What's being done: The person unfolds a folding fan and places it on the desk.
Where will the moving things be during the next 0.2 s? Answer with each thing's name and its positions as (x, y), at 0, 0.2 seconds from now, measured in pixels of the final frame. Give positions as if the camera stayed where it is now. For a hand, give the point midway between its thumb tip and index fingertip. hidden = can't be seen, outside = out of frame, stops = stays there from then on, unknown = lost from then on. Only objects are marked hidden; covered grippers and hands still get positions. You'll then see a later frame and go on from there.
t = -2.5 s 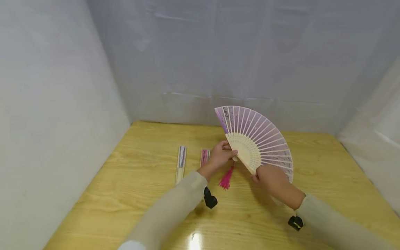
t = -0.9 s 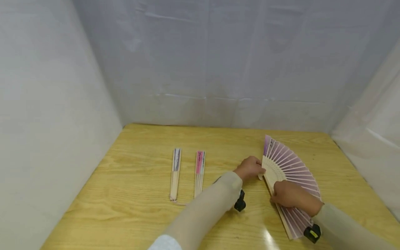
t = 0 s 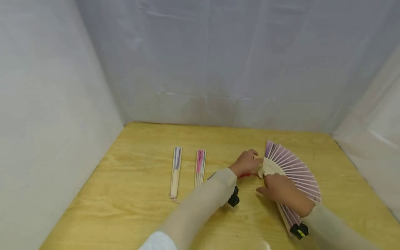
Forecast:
right hand: (255, 190) (246, 186)

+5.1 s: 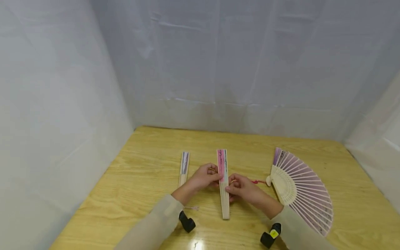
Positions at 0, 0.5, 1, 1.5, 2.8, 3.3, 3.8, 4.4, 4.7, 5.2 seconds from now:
pink folding fan with blossom print: (224, 183) (225, 181) (226, 176) (227, 173) (227, 165) (225, 162) (227, 162) stops
right hand: (220, 185) (222, 182) (225, 179) (226, 176) (232, 165) (227, 170) (229, 174) (232, 177) (233, 179) (232, 182)

